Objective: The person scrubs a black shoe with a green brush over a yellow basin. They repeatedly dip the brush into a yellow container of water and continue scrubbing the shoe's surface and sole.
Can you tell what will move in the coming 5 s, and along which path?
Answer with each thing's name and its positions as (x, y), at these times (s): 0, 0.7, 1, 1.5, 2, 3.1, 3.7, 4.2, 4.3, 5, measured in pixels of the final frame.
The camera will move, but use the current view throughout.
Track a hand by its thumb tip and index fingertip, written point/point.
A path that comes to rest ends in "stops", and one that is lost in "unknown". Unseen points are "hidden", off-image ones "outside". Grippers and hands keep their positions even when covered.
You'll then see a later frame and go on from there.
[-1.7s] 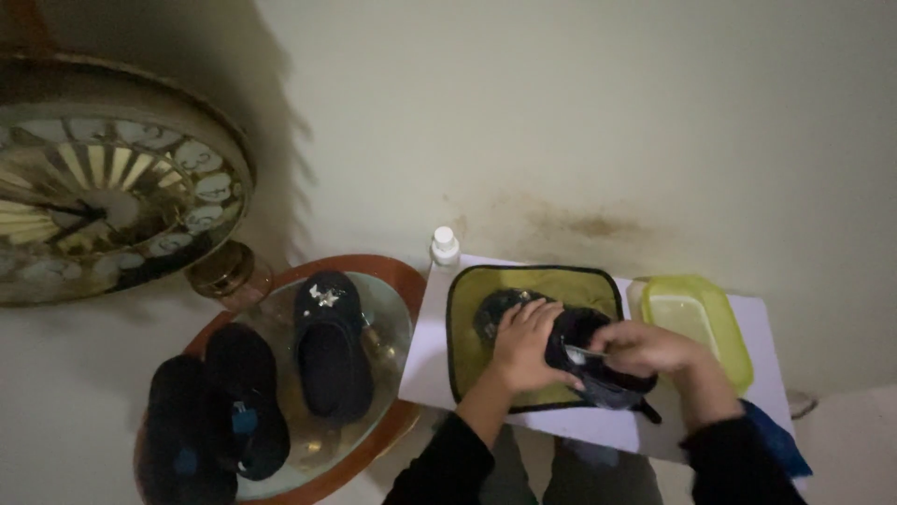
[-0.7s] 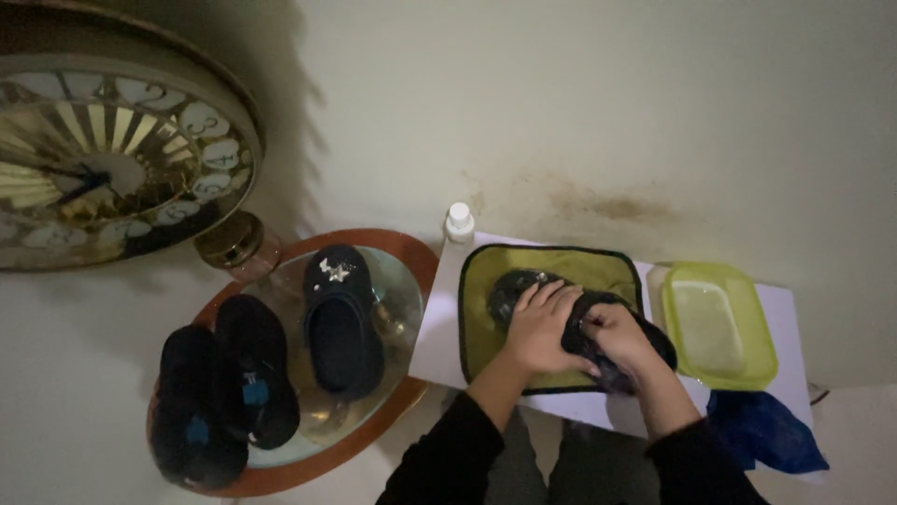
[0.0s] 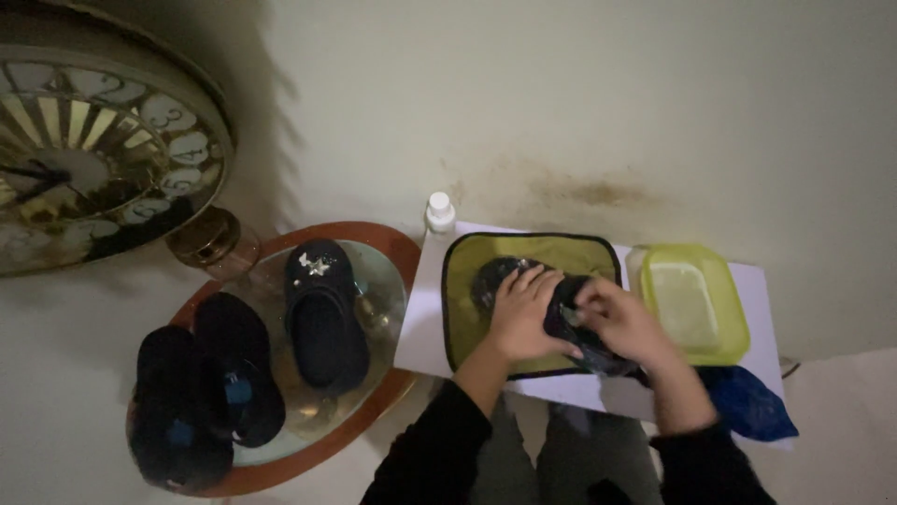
green scrub brush: (577, 316) (630, 322) (645, 340) (639, 322) (643, 341) (640, 340) (594, 335) (595, 310) (579, 306) (569, 322)
right hand: (580, 316)/(578, 299) (670, 345)/(664, 319) (683, 356)/(674, 346) (659, 340)/(657, 329) (664, 351)/(656, 342) (671, 353)/(657, 347) (618, 354)/(603, 346) (615, 316)/(610, 317) (589, 326)/(584, 323) (572, 323)/(565, 319)

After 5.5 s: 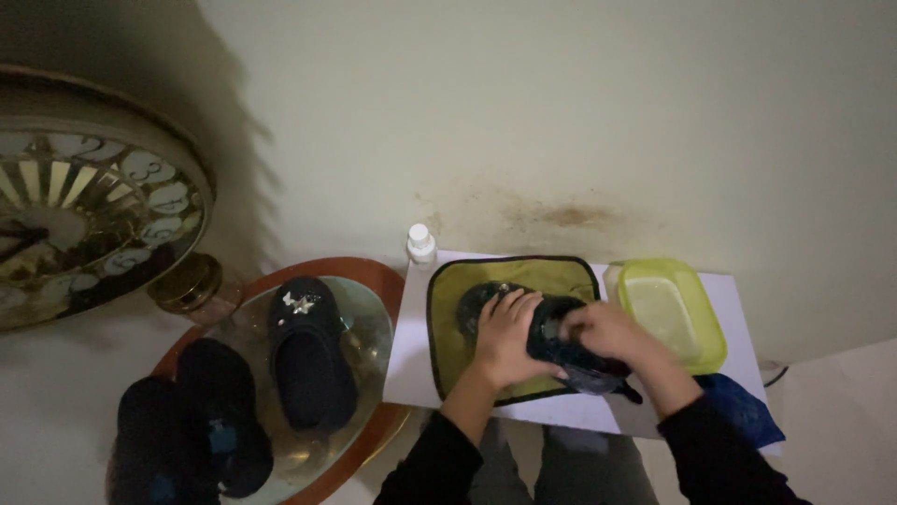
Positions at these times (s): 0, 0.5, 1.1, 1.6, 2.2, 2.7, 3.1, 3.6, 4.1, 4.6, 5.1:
green scrub brush: (566, 330) (555, 318) (594, 323) (585, 350) (589, 340) (620, 352) (616, 336) (562, 346) (623, 316) (569, 302) (627, 335)
right hand: (575, 331)/(563, 333) (559, 331)/(558, 333) (622, 332)/(618, 329) (601, 366)/(594, 360) (609, 364)/(597, 351) (645, 360)/(644, 359) (637, 357)/(636, 352) (580, 366)/(570, 362) (647, 336)/(635, 327) (570, 324)/(572, 322) (632, 365)/(636, 355)

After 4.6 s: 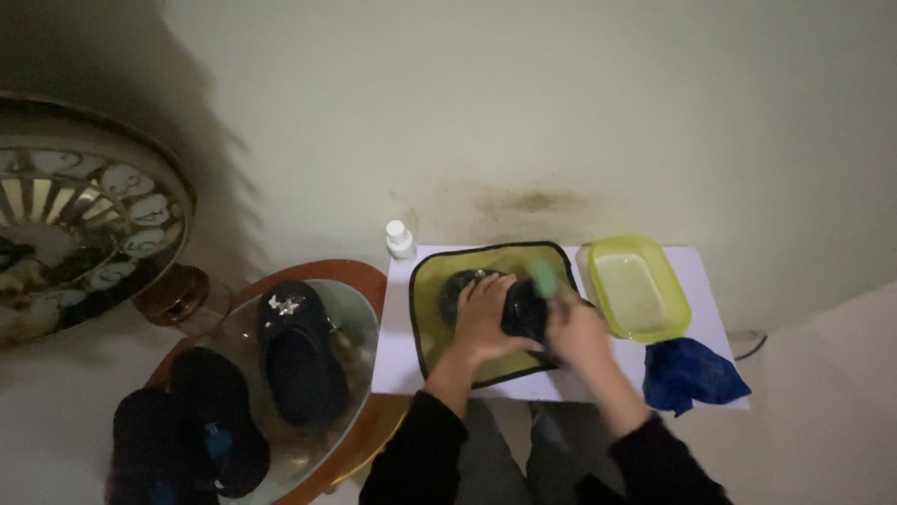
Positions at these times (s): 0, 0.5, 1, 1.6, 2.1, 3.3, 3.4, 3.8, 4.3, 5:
green scrub brush: (548, 286) (604, 312) (584, 337) (561, 319) (560, 324) (559, 321) (546, 317) (558, 316) (551, 316) (664, 292)
left hand: (540, 347)/(516, 280) (539, 347)/(511, 280) (527, 344)/(502, 271) (541, 344)/(515, 272) (537, 348)/(511, 273) (538, 340)/(512, 270) (535, 338)/(509, 269) (535, 332)/(507, 262) (536, 337)/(509, 267) (512, 313)/(521, 307)
right hand: (550, 307)/(553, 305) (611, 340)/(615, 330) (599, 350)/(602, 362) (578, 325)/(579, 336) (573, 323)/(578, 334) (579, 323)/(578, 330) (555, 316)/(554, 321) (571, 318)/(567, 319) (565, 329)/(560, 330) (679, 313)/(683, 319)

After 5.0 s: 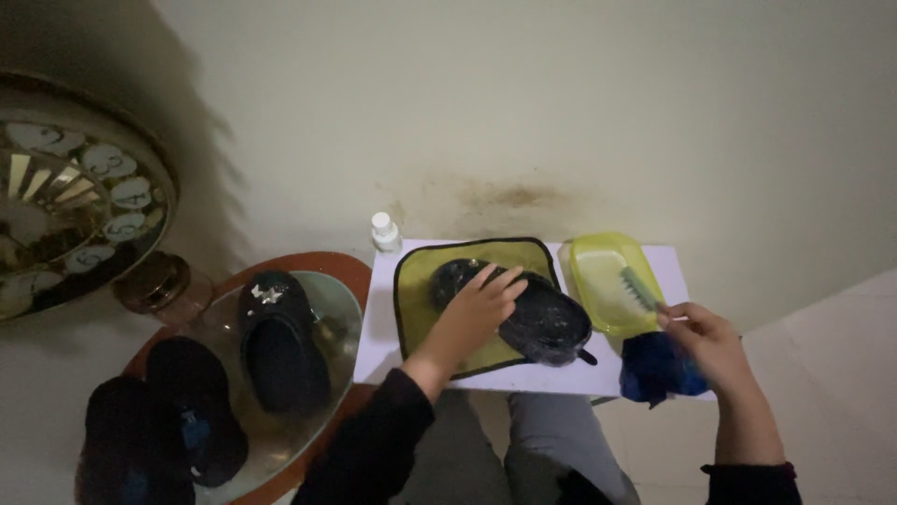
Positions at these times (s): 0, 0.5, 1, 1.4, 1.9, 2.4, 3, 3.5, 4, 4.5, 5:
soapy black clog shoe: (512, 309) (482, 323) (475, 321) (477, 312) stops
green scrub brush: (646, 296) (631, 311) (542, 324) (551, 306) (533, 314) (542, 324) (520, 317) (543, 323) (544, 304) (533, 329) (557, 296)
left hand: (498, 315)/(507, 309) (483, 336)/(490, 313) (481, 297)/(473, 265) (455, 331)/(411, 285) (451, 349)/(421, 303) (453, 350)/(422, 305) (452, 341)/(420, 301) stops
right hand: (660, 317)/(664, 324) (642, 337)/(642, 330) (550, 348)/(550, 339) (553, 321)/(560, 321) (541, 351)/(536, 341) (554, 359)/(551, 336) (530, 356)/(526, 326) (555, 356)/(554, 337) (557, 323)/(561, 330) (544, 344)/(554, 365) (572, 309)/(574, 326)

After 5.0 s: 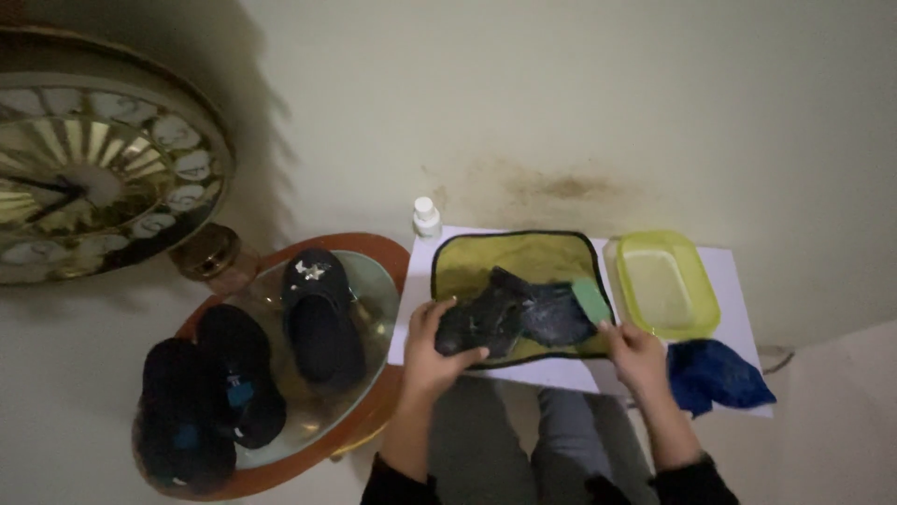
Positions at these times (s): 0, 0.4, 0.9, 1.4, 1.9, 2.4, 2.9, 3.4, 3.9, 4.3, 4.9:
soapy black clog shoe: (514, 314) (508, 312) (505, 312) (502, 312) (506, 312) (534, 302) stops
green scrub brush: (596, 307) (579, 308) (583, 322) (565, 312) (524, 340) (532, 324) (555, 314) (526, 315) (539, 319) (549, 291) (516, 315)
left hand: (488, 354)/(452, 300) (482, 341)/(452, 293) (480, 341)/(449, 293) (479, 341)/(447, 292) (482, 341)/(425, 297) (518, 339)/(457, 308) (499, 342)/(459, 300) stops
right hand: (612, 322)/(612, 341) (590, 327)/(592, 343) (600, 336)/(606, 350) (574, 326)/(582, 341) (533, 349)/(544, 368) (539, 334)/(546, 359) (570, 329)/(572, 344) (535, 330)/(539, 341) (557, 338)/(554, 345) (561, 303)/(571, 315) (531, 330)/(539, 346)

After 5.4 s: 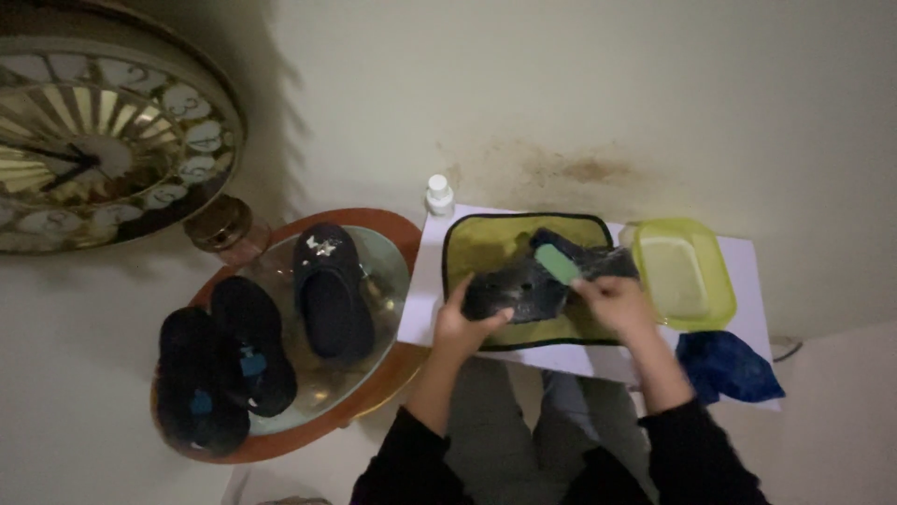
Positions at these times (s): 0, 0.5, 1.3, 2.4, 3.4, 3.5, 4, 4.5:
soapy black clog shoe: (548, 281) (550, 279) (547, 285) (544, 279) (557, 301) (557, 304) (538, 297) (532, 299)
green scrub brush: (565, 271) (543, 321) (567, 270) (603, 282) (653, 302) (658, 304) (658, 307) (677, 322)
left hand: (511, 314)/(471, 278) (504, 308)/(467, 277) (510, 321)/(470, 280) (507, 310)/(465, 277) (520, 351)/(501, 282) (512, 356)/(506, 286) (516, 343)/(490, 263) (543, 315)/(545, 335)
right hand: (575, 285)/(583, 303) (557, 331)/(563, 347) (583, 286)/(591, 302) (618, 301)/(616, 318) (664, 321)/(658, 342) (664, 323)/(659, 350) (664, 325)/(657, 357) (678, 340)/(672, 377)

